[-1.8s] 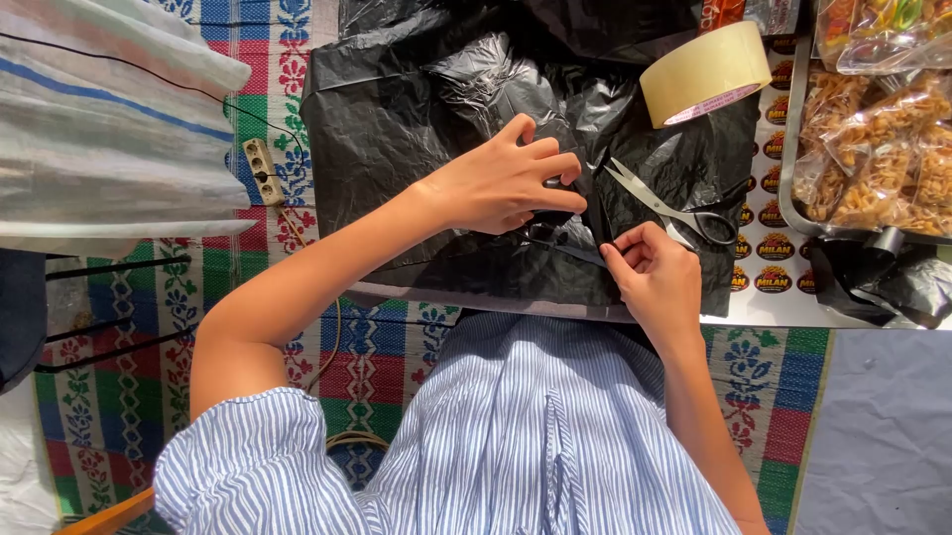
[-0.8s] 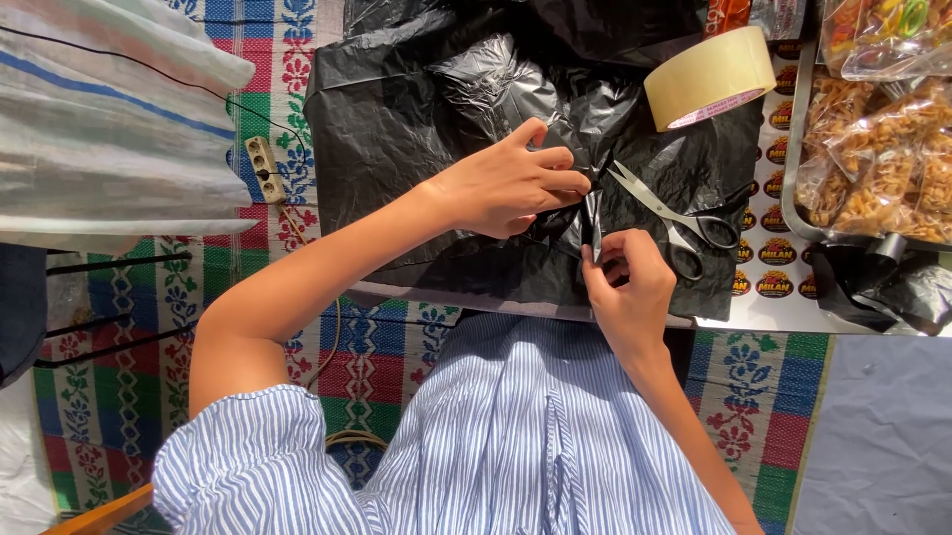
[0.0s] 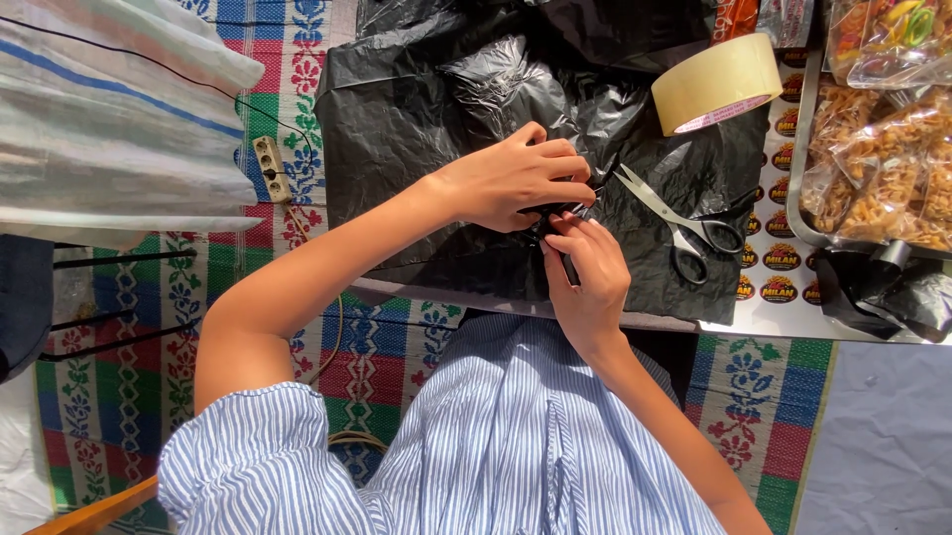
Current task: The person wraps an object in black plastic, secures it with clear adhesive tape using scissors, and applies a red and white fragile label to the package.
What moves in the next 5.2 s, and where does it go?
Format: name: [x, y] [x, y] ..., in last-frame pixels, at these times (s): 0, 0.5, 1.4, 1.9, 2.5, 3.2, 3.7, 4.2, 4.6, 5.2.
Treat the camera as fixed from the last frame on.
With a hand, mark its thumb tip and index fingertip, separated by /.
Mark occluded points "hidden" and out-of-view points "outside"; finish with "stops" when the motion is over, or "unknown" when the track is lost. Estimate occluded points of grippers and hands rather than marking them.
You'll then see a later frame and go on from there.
left hand: [531, 214]/[578, 194] [523, 222]/[552, 205] [526, 220]/[522, 214] [519, 216]/[563, 203] [519, 217]/[573, 197] [522, 218]/[561, 204] [521, 219]/[559, 202] [521, 215]/[572, 199] [513, 213]/[572, 197] [534, 208]/[512, 213]
right hand: [543, 241]/[545, 242] [542, 233]/[545, 239] [530, 236]/[532, 239] [627, 223]/[609, 207] [615, 206]/[601, 204] [542, 231]/[567, 237] [558, 237]/[570, 232] [586, 255]/[562, 236] [622, 237]/[584, 234] [581, 213]/[567, 210]

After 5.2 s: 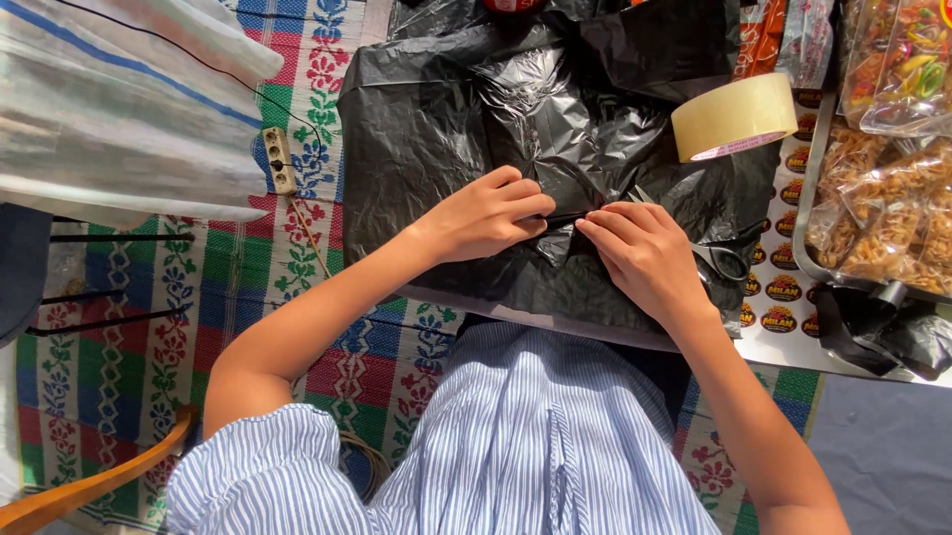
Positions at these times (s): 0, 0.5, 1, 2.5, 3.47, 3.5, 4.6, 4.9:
package wrapped in black plastic: [544, 141] [543, 144] [549, 153] [555, 169] [562, 170] [563, 170] [566, 165] [564, 162]
left hand: [550, 220]/[529, 224] [525, 252]/[517, 234] [518, 232]/[519, 234] [535, 233]/[532, 242] [546, 237]/[530, 246] [547, 237]/[530, 247] [502, 238]/[490, 249] [513, 248]/[506, 247]
right hand: [595, 229]/[583, 225] [581, 227]/[584, 233] [575, 239]/[575, 229] [584, 217]/[591, 234] [573, 225]/[584, 230] [570, 225]/[581, 227] [557, 205]/[569, 213] [557, 205]/[573, 203]

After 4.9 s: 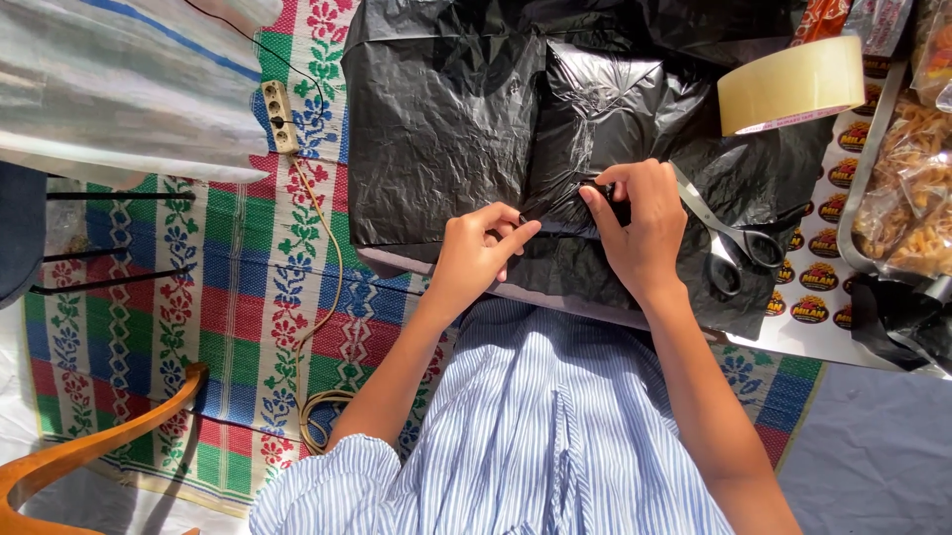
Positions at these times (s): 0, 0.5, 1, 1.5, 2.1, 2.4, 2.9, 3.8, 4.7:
package wrapped in black plastic: [592, 134] [591, 139] [579, 172] stops
roll of clear adhesive tape: [790, 86] [790, 86] [790, 86] [809, 103] [791, 108] [742, 115] [726, 112] [744, 175] [761, 165]
black-handled scissors: [710, 220] [710, 220] [710, 220] [744, 243] [754, 250] [830, 269] [830, 269] hidden hidden
left hand: [533, 229]/[525, 228] [524, 208]/[510, 228] [707, 160]/[707, 146] [824, 75]/[878, 71] [814, 80]/[819, 90] [705, 119]/[708, 125] [678, 136]/[689, 126] [671, 184]/[670, 167] [680, 178]/[677, 180]
right hand: [584, 184]/[601, 183] [612, 173]/[611, 181] [861, 165]/[865, 160] [751, 269]/[770, 240] [719, 286]/[744, 252] [755, 250]/[782, 215] [740, 115]/[733, 100] [698, 197]/[761, 169] [710, 186]/[778, 156]

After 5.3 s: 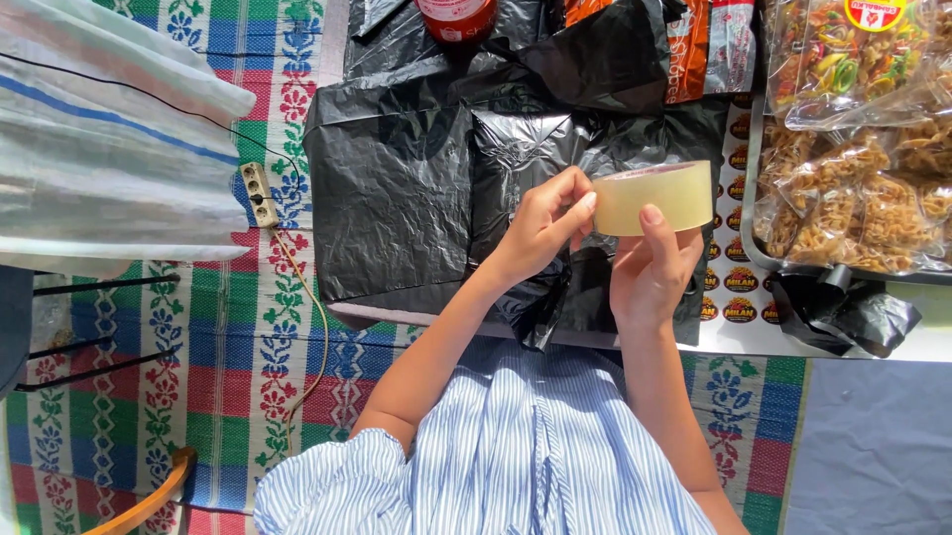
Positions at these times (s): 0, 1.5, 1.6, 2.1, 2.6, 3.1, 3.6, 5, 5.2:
roll of clear adhesive tape: [652, 199] [697, 170] stops
black-handled scissors: hidden [643, 246] [643, 246] [638, 271] [675, 267] [647, 225] [641, 220] [647, 231] [636, 240]
left hand: [594, 194]/[591, 215] [630, 174]/[619, 178] [631, 173]/[621, 176] [619, 158]/[621, 174] [630, 180]/[623, 178] [630, 172]/[620, 174] [630, 173]/[623, 173] [625, 163]/[616, 170] [613, 145]/[602, 151]
right hand: [645, 206]/[672, 175] [654, 305]/[668, 265] [652, 305]/[664, 261] [662, 320]/[662, 279] [701, 336]/[648, 290] [654, 268]/[618, 250] [643, 252]/[616, 239] [640, 269]/[623, 252] [621, 283]/[619, 257]

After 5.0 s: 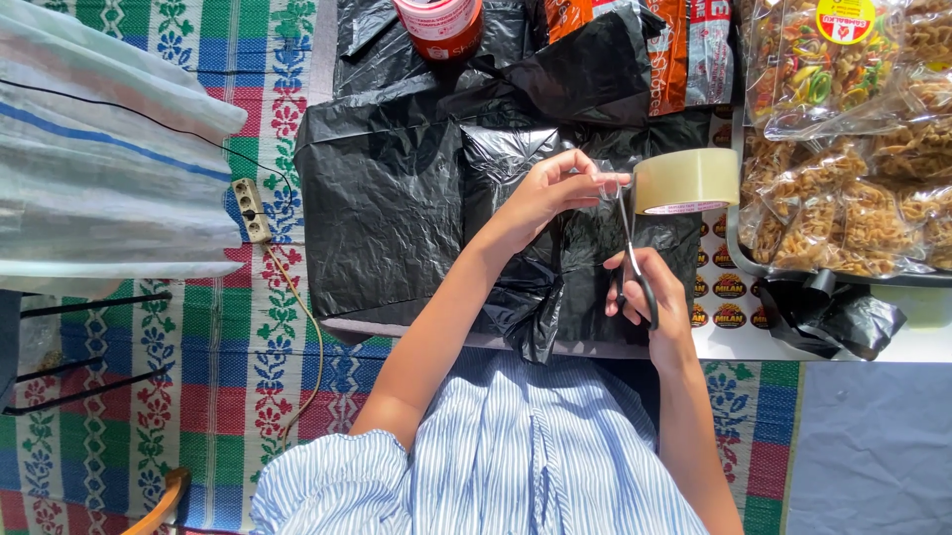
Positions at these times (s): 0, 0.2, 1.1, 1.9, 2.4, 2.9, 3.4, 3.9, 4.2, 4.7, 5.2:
package wrapped in black plastic: [513, 220] [513, 220] [513, 220] [510, 210] [497, 219] [488, 186] stops
black-handled scissors: [629, 245] [619, 254] [589, 251] stops
small piece of clear tape: [608, 177] [598, 169] [550, 267] [577, 189] [572, 153] [619, 165] [595, 173] [597, 189] [567, 195] [577, 203] [589, 203]
left hand: [609, 177]/[600, 184] [596, 160]/[586, 165] [524, 278]/[541, 277] [470, 235]/[459, 204] [484, 216]/[440, 178] [459, 186]/[430, 151] [506, 270]/[522, 254] [502, 262]/[501, 248] [479, 270]/[484, 259] [475, 262]/[475, 260] [489, 261]/[485, 263]
right hand: [627, 279]/[611, 263] [609, 294]/[607, 268] [578, 282]/[594, 239] [550, 260]/[590, 193] [534, 240]/[572, 168] [574, 247]/[617, 185] [551, 249]/[600, 187] [536, 267]/[597, 199] [529, 275]/[576, 211] [543, 267]/[585, 217] [562, 265]/[597, 219]

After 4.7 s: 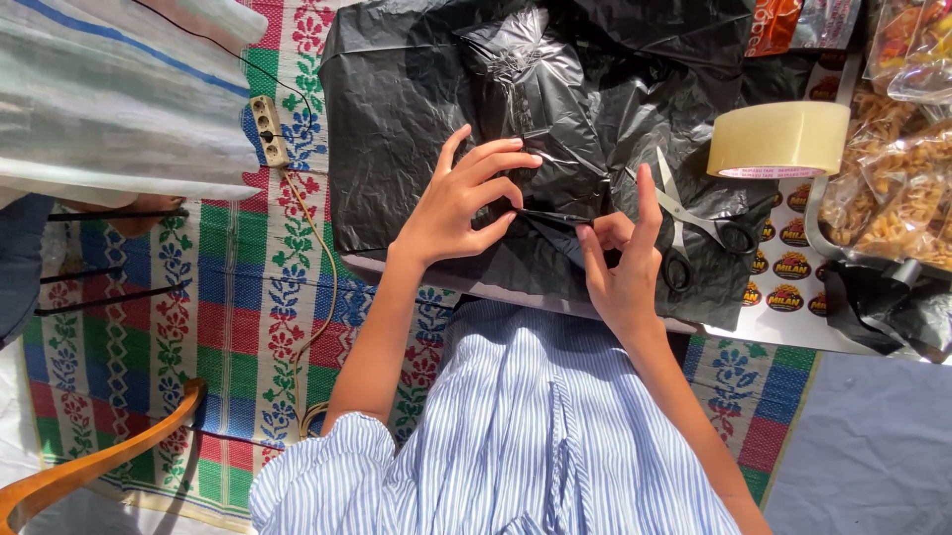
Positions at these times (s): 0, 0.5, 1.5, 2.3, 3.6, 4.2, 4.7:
small piece of clear tape: [644, 156] [658, 157] [629, 177] [660, 157] [621, 205] [628, 203] [719, 197]
left hand: [517, 212]/[517, 210] [533, 213]/[528, 214] [539, 227]/[556, 193] [539, 214]/[543, 193] [525, 206]/[541, 211] [514, 207]/[556, 214] [523, 214]/[564, 214]
right hand: [591, 225]/[652, 173] [614, 225]/[666, 177] [595, 244]/[642, 189] [608, 221]/[665, 169] [578, 250]/[616, 209] [615, 249]/[628, 210] [635, 244]/[712, 208]

